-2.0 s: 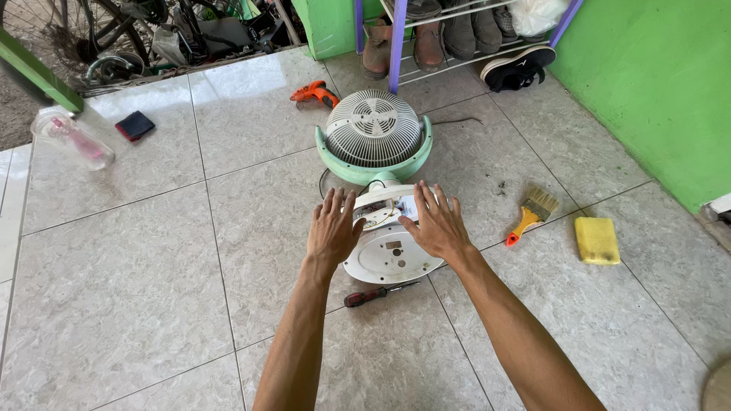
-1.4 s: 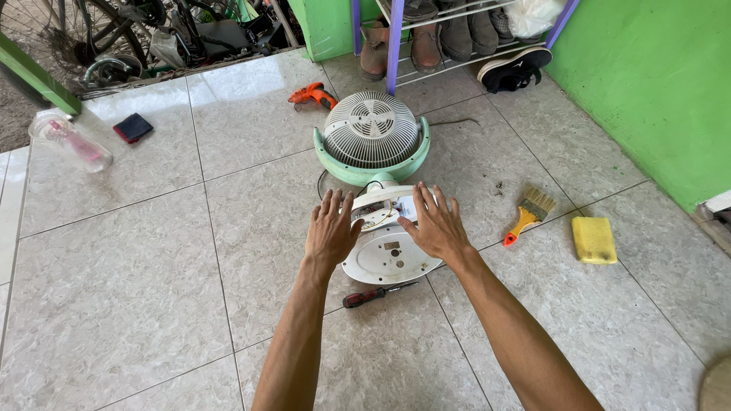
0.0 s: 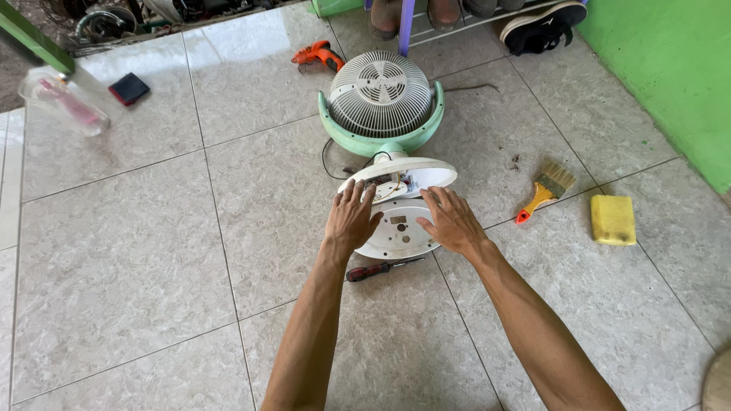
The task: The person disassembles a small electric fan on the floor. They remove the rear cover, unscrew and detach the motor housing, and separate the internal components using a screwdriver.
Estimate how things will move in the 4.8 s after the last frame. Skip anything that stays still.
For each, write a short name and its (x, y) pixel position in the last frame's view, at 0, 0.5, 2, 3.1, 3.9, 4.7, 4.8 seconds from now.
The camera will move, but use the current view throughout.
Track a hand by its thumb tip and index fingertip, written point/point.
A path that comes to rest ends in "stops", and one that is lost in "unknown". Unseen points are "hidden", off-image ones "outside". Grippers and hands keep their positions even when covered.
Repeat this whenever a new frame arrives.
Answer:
white oval base cover: (400, 229) (401, 235) (425, 212) (381, 188) (468, 161) (585, 227) (579, 236)
left hand: (382, 214)/(373, 184) (384, 282)/(383, 228) (362, 226)/(348, 195) (350, 185)/(357, 186) (425, 183)/(418, 165) (527, 231)/(532, 205) (521, 243)/(532, 216)
right hand: (417, 222)/(424, 190) (408, 276)/(400, 234) (445, 219)/(442, 220) (424, 196)/(419, 194) (502, 180)/(497, 173) (604, 255)/(616, 240) (599, 261)/(610, 247)

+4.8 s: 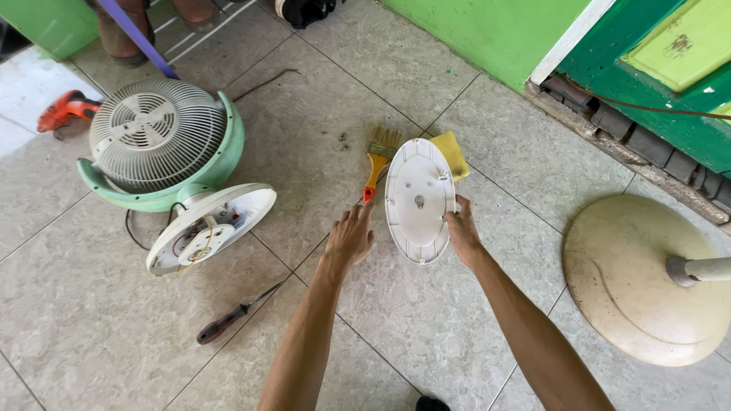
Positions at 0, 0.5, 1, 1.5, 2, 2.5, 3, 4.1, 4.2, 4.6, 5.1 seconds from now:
white oval base cover: (420, 201) (398, 212) (392, 211) stops
bunch of small screws: (343, 138) (343, 138) (343, 138) (343, 138) (343, 138) (334, 152) (329, 156) (392, 176) (401, 178) (409, 180) (412, 185)
left hand: (370, 235)/(370, 204) (385, 261)/(386, 228) (373, 257)/(372, 220) (336, 220)/(335, 201) (340, 217)/(312, 155) (321, 161)/(311, 128) (322, 166)/(321, 155) (358, 186)/(358, 165) (371, 191)/(370, 171) (392, 211)/(388, 189) (330, 206)/(326, 184)
right hand: (446, 217)/(452, 197) (416, 226)/(427, 203) (403, 238)/(405, 215) (357, 206)/(354, 185) (338, 170)/(334, 137) (337, 156)/(333, 153) (330, 165)/(328, 159) (394, 178)/(392, 175) (401, 181)/(398, 177) (415, 180)/(412, 175) (368, 184)/(366, 178)

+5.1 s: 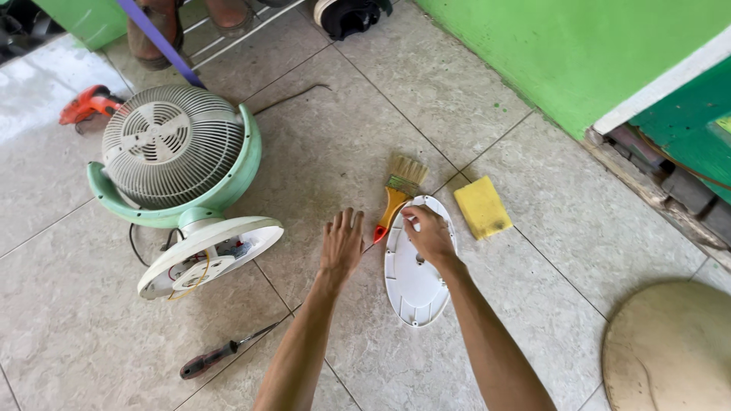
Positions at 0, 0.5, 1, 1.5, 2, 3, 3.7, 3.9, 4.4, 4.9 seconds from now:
single small screw: (352, 170) (352, 170) (318, 175) (389, 205) (463, 221) hidden hidden hidden hidden hidden
left hand: (359, 235)/(359, 211) (358, 234)/(359, 218) (356, 221)/(354, 217) (360, 222)/(356, 217) (424, 226)/(421, 225) (423, 219)/(422, 209) (301, 269)/(299, 257) (263, 288)/(258, 273) (238, 324)/(222, 286) (257, 349)/(244, 340)
right hand: (405, 221)/(403, 213) (360, 193)/(358, 179) (358, 191)/(356, 186) (403, 212)/(403, 204) (449, 221)/(452, 212) (447, 207)/(447, 199) (346, 266)/(344, 250) (323, 279)/(318, 260) (300, 315)/(293, 293) (287, 322)/(288, 314)

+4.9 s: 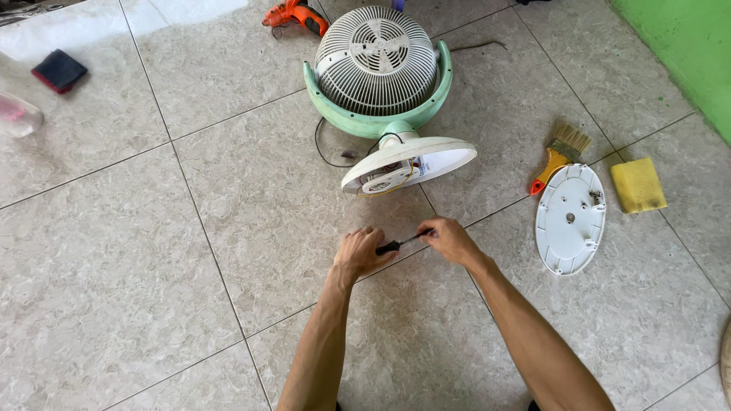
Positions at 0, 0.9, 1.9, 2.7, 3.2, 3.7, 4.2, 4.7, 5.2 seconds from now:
red and black screwdriver: (395, 245) (427, 222) (424, 233) stops
small motor in white bracket: (387, 180) (387, 180) (396, 176) (407, 204) (423, 212) (414, 214) (386, 221) (366, 236) (360, 247)
left hand: (392, 256)/(377, 247) (376, 192)/(369, 172) (384, 183)/(387, 173) (378, 204)/(379, 196) (386, 212)/(373, 237) (405, 208)/(389, 181) (371, 218)/(374, 189) (361, 230)/(363, 211) (348, 242)/(355, 218)
right hand: (419, 239)/(419, 234) (431, 211)/(434, 214) (408, 181)/(411, 171) (421, 216)/(431, 190) (440, 225)/(447, 201) (418, 244)/(431, 219) (414, 227)/(410, 211) (385, 207)/(382, 203) (401, 225)/(418, 183)

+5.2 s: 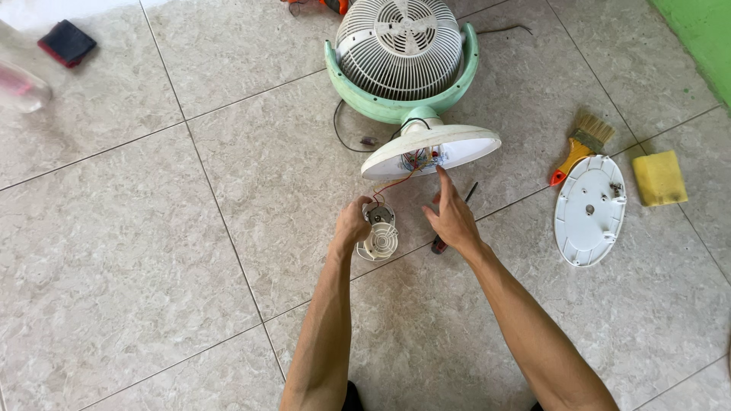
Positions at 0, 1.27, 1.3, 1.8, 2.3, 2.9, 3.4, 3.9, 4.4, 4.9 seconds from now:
red and black screwdriver: (453, 219) (423, 230) (421, 230) (408, 230) (396, 221) (393, 219) (395, 223) (410, 229) (411, 234) (395, 225)
small motor in white bracket: (378, 231) (377, 217) (377, 217) (376, 221) (374, 217) stops
left hand: (365, 225)/(371, 201) (373, 243)/(364, 202) (371, 244)/(363, 199) (371, 250)/(369, 208) (375, 249)/(356, 207) (353, 242)/(365, 210) (377, 241)/(338, 213) (361, 249)/(351, 210) (363, 242)/(340, 210) (355, 211)/(356, 215)
right hand: (422, 208)/(441, 166) (419, 232)/(419, 226) (418, 232)/(418, 227) (400, 230)/(404, 223) (386, 222)/(394, 215) (384, 220)/(393, 213) (384, 220)/(394, 215) (406, 226)/(411, 218) (416, 235)/(416, 223) (394, 225)/(396, 210)

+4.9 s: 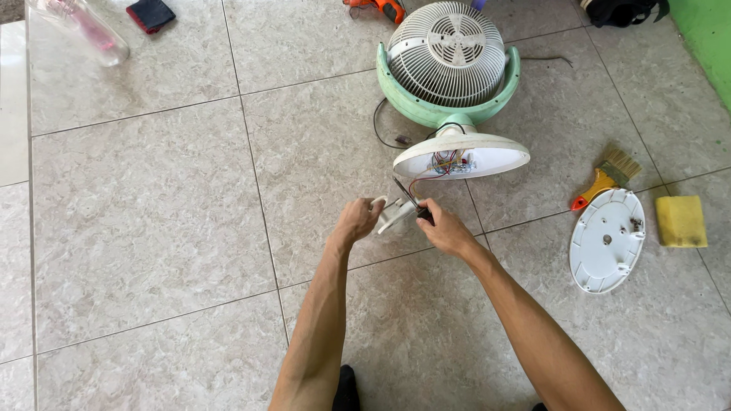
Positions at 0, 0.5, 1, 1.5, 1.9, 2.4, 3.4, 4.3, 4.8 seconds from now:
red and black screwdriver: (423, 212) (414, 206) (416, 201) (421, 192) (416, 201) (437, 195) (440, 206) (438, 211) (435, 211)
small motor in white bracket: (394, 213) (398, 213) (398, 215) (403, 210) (400, 208) (417, 204) (422, 208) (422, 214) (420, 214)
left hand: (382, 203)/(380, 208) (382, 193)/(381, 205) (386, 199)/(389, 218) (392, 209)/(394, 212) (385, 197)/(380, 206) (401, 179)/(404, 193) (410, 181)/(414, 190) (411, 181)/(412, 186) (412, 176)/(411, 194)
right hand: (417, 220)/(421, 208) (391, 234)/(410, 193) (401, 220)/(411, 196) (404, 206)/(415, 189) (400, 230)/(412, 187) (408, 211)/(429, 183) (412, 217)/(433, 194) (416, 226)/(432, 195) (413, 227)/(431, 197)

